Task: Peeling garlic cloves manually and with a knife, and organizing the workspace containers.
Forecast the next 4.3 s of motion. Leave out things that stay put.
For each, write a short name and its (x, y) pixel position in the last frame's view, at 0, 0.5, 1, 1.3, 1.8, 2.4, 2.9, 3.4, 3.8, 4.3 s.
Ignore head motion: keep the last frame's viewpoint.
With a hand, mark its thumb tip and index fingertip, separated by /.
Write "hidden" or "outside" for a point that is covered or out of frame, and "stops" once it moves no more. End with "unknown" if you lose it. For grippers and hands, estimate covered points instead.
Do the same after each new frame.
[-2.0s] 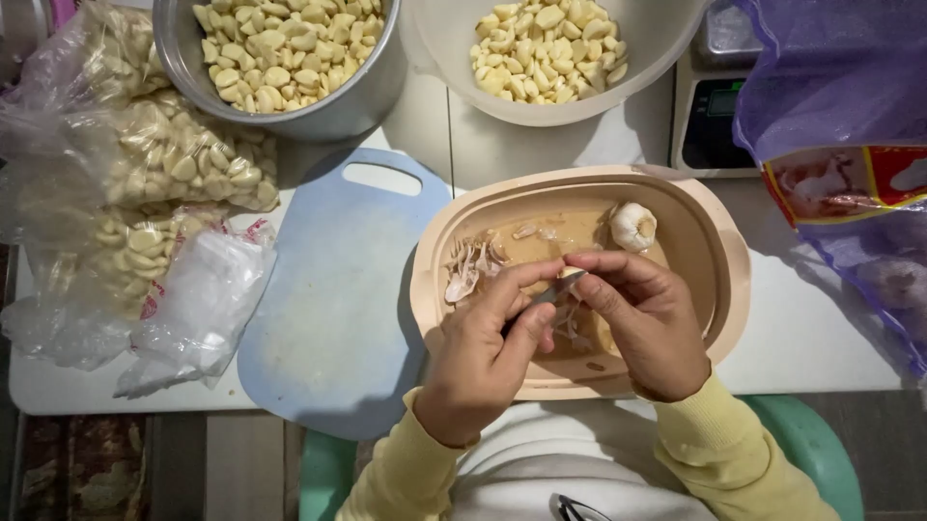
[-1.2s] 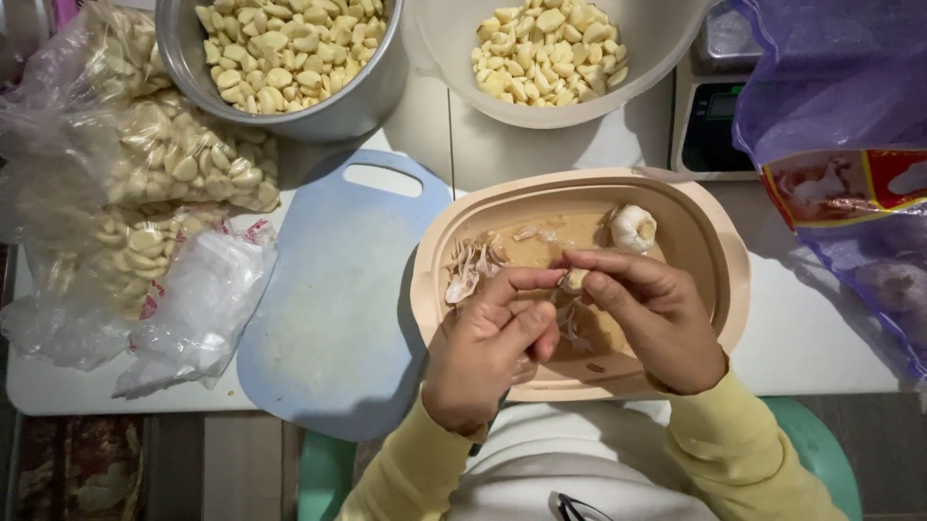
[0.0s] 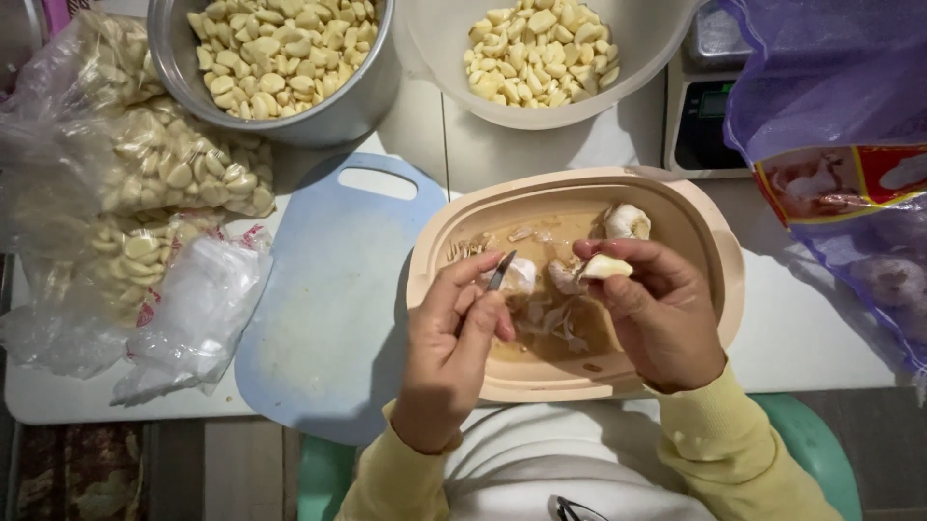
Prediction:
small knife with green handle: (490, 288) (509, 322) (537, 313) (555, 296) (534, 317) (532, 316) (559, 281) (545, 306) (532, 330) (527, 379)
garlic clove: (604, 268) (584, 272) (582, 278) (586, 276) (582, 276) (580, 273) (587, 276) (583, 272) (580, 270) (575, 284)
left hand: (489, 299)/(501, 258) (530, 320)/(540, 277) (546, 324)/(559, 270) (547, 318)/(557, 266) (551, 321)/(563, 259) (539, 305)/(558, 266) (540, 315)/(559, 266) (553, 316)/(565, 265) (545, 313)/(560, 270) (543, 322)/(552, 293)
right hand: (612, 284)/(606, 253) (593, 289)/(584, 259) (581, 296)/(586, 265) (581, 290)/(588, 263) (582, 293)/(590, 266) (586, 289)/(583, 261) (575, 289)/(586, 265) (584, 288)/(588, 260) (587, 284)/(583, 256) (577, 300)/(565, 263)

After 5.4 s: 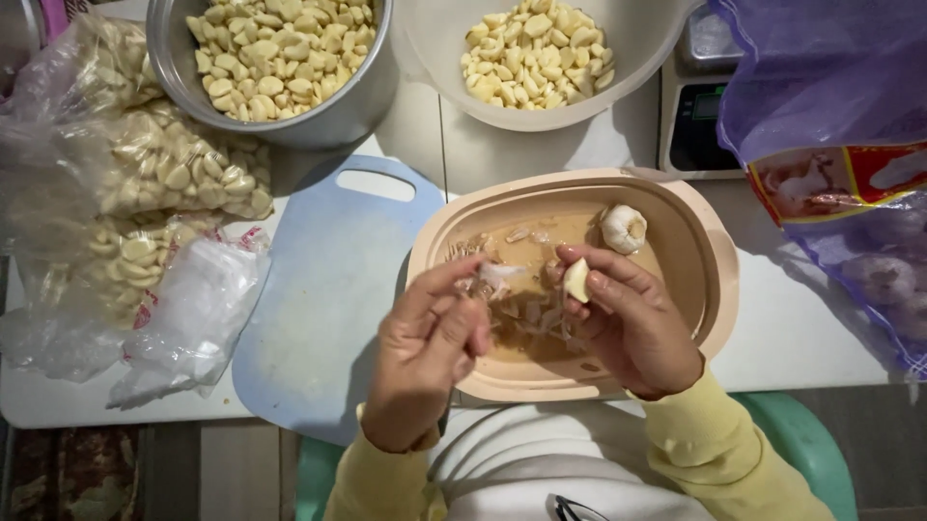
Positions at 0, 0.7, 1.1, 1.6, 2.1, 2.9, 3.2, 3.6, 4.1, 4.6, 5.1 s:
small knife with green handle: (461, 311) (537, 315) (512, 315) (541, 313) (487, 297) (515, 311) (504, 305) (497, 291) (445, 316) (407, 333) (506, 281)
garlic clove: (577, 279) (573, 282) (570, 278) (573, 278) (570, 276) (560, 277) (563, 272) (575, 253) hidden hidden hidden
partial garlic bulb: (556, 274) (556, 274) (556, 274) (556, 274) (556, 274) (556, 274) (556, 274) (556, 274) (556, 274) (556, 274) (582, 276)
left hand: (474, 310)/(480, 262) (535, 330)/(558, 281) (525, 328)/(542, 272) (540, 329)/(558, 276) (499, 305)/(512, 256) (523, 317)/(542, 264) (517, 311)/(531, 257) (499, 304)/(520, 256) (500, 310)/(520, 267) (480, 279)/(489, 265) (516, 289)/(512, 265)
right hand: (590, 282)/(565, 253) (585, 284)/(568, 257) (587, 284)/(571, 251) (583, 288)/(580, 260) (585, 282)/(571, 252) (566, 297)/(567, 254) (576, 287)/(569, 259) (586, 268)/(578, 235) (682, 121)/(654, 78) (603, 360)/(613, 302) (583, 299)/(585, 273)

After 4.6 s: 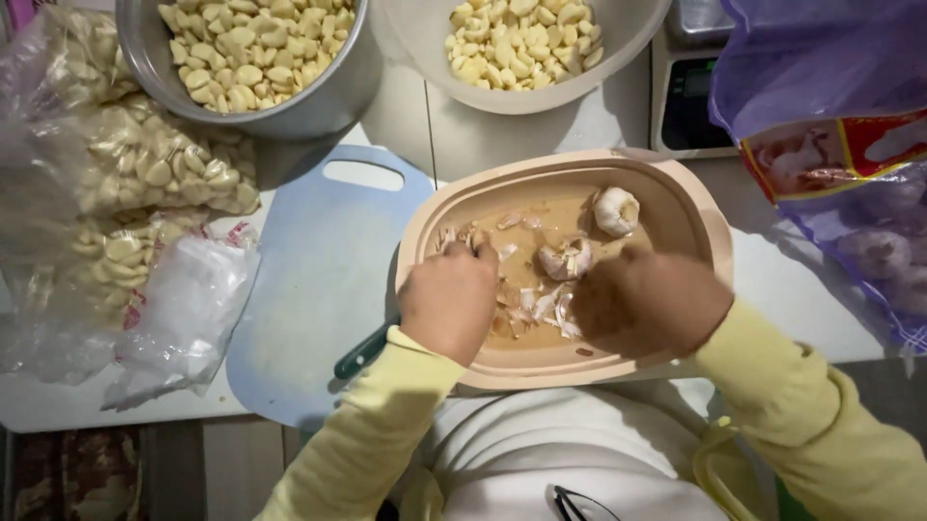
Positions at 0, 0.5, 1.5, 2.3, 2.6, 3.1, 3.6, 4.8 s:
small knife with green handle: (398, 327) (497, 271) (524, 262) (517, 265) (528, 271) (530, 256) (559, 283) (499, 311)
partial garlic bulb: (565, 259) (565, 265) (536, 285) (543, 299) (551, 313) (547, 297) (582, 327) (537, 240)
left hand: (470, 270)/(479, 255) (506, 279)/(502, 254) (539, 288)/(526, 281) (540, 283)/(522, 292) (541, 295)/(531, 306) (554, 279)/(529, 287) (576, 307)/(558, 297) (530, 241)/(526, 234)
right hand: (597, 347)/(606, 289) (574, 286)/(576, 260) (558, 287)/(536, 248) (565, 283)/(551, 270) (570, 297)/(559, 292) (574, 282)/(569, 271) (594, 291)/(584, 303) (672, 198)/(653, 198)

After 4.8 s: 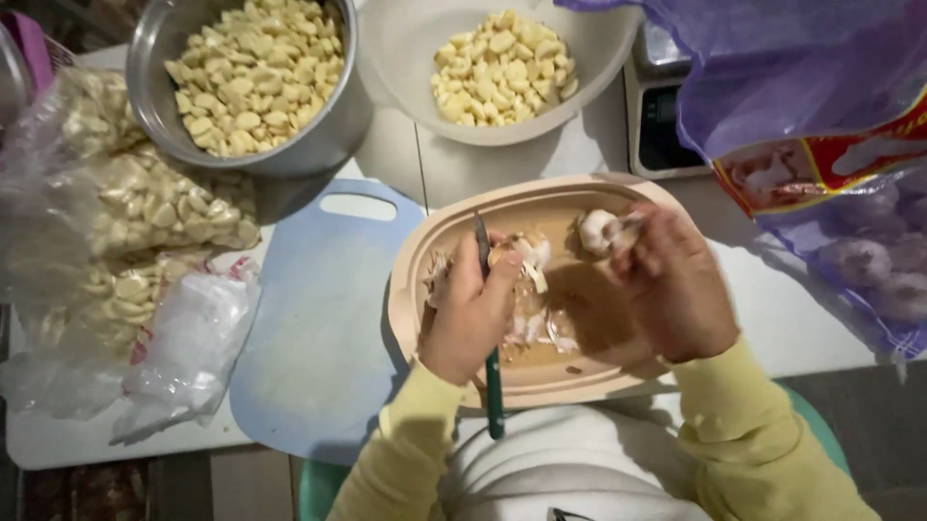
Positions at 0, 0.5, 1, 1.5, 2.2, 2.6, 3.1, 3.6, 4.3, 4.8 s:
small knife with green handle: (490, 330) (484, 369) (549, 298) (546, 305) (529, 371) (532, 374) (488, 296) (530, 315) (530, 310) (537, 364)
partial garlic bulb: (521, 260) (554, 227) (516, 233) stops
garlic clove: (626, 232) (609, 247) (587, 265) (585, 272) (580, 269) (597, 265) (576, 273) (570, 282) (566, 279) (581, 280)
left hand: (516, 261)/(514, 254) (551, 226)/(547, 209) (577, 292)/(588, 238) (570, 304)/(575, 266) (550, 281)/(563, 260) (559, 300)/(563, 270) (501, 302)/(510, 271) (550, 319)/(558, 268) (550, 315)/(558, 280) (562, 321)/(568, 287)
right hand: (651, 214)/(633, 214) (624, 253)/(626, 227) (592, 268)/(590, 246) (585, 284)/(583, 262) (590, 272)/(590, 251) (595, 278)/(597, 256) (584, 279)/(577, 254) (574, 291)/(569, 271) (573, 296)/(574, 281) (583, 288)/(584, 280)

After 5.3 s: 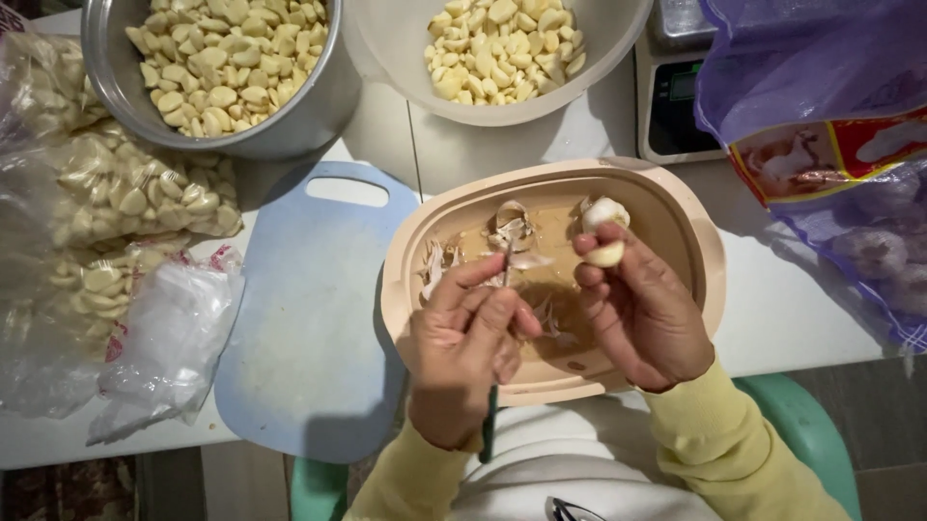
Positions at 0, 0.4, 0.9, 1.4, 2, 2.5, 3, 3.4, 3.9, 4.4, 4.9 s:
small knife with green handle: (497, 355) (527, 319) (528, 317) (532, 317) (537, 309) (526, 317) (533, 312) (535, 316) (535, 315) (510, 378) (535, 322)
garlic clove: (604, 255) (575, 266) (577, 269) (578, 267) (580, 270) (577, 273) (574, 278) (572, 274) (580, 281) (573, 278) (569, 283)
left hand: (507, 300)/(512, 262) (549, 322)/(556, 261) (552, 321)/(563, 271) (553, 325)/(563, 270) (547, 321)/(562, 271) (547, 322)/(563, 273) (541, 322)/(559, 281) (549, 330)/(558, 269) (547, 327)/(565, 279) (539, 325)/(562, 282) (551, 331)/(563, 272)
right hand: (626, 252)/(599, 229) (581, 282)/(572, 242) (580, 286)/(573, 246) (581, 282)/(574, 245) (582, 285)/(576, 246) (574, 289)/(573, 252) (575, 290)/(567, 254) (581, 289)/(568, 248) (575, 294)/(571, 261) (582, 288)/(572, 256) (570, 299)/(573, 267)

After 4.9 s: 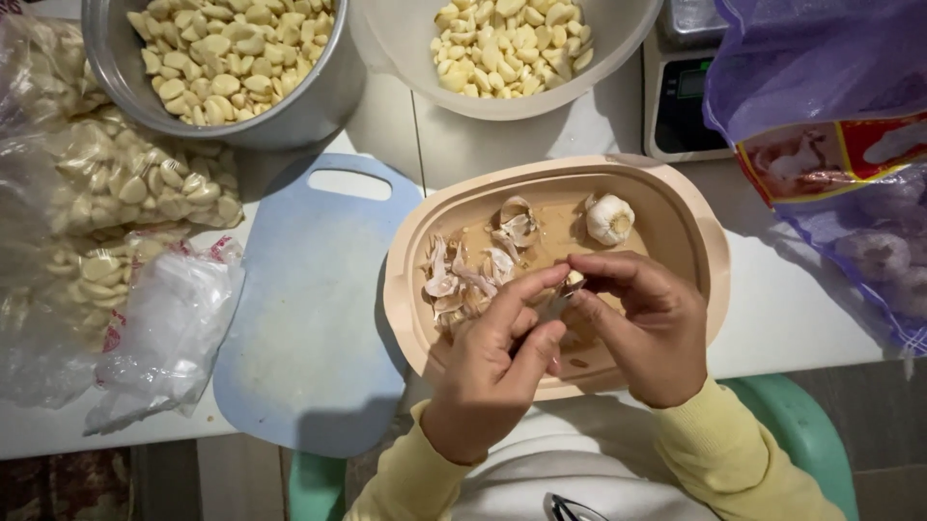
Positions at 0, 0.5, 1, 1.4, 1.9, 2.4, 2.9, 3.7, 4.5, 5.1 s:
small knife with green handle: (540, 317) (537, 317) (536, 312) (518, 377) (520, 377) (516, 376) (501, 376) (531, 326) (533, 323) (508, 305)
garlic clove: (574, 279) (574, 282) (576, 283) (576, 279) (583, 272) (593, 276) (590, 287) (571, 282) (574, 279) (578, 272)
left hand: (556, 326)/(568, 267) (554, 329)/(568, 273) (552, 323)/(569, 279) (547, 321)/(564, 285) (547, 322)/(558, 283) (539, 328)/(552, 289) (527, 324)/(538, 279) (548, 340)/(566, 288) (541, 343)/(568, 300) (515, 322)/(531, 274)
right hand: (574, 295)/(578, 262) (572, 295)/(580, 267) (574, 297)/(596, 239) (576, 298)/(582, 249) (596, 278)/(592, 255) (600, 283)/(603, 252) (599, 292)/(596, 277) (583, 288)/(580, 271) (580, 298)/(584, 257) (591, 292)/(580, 240)

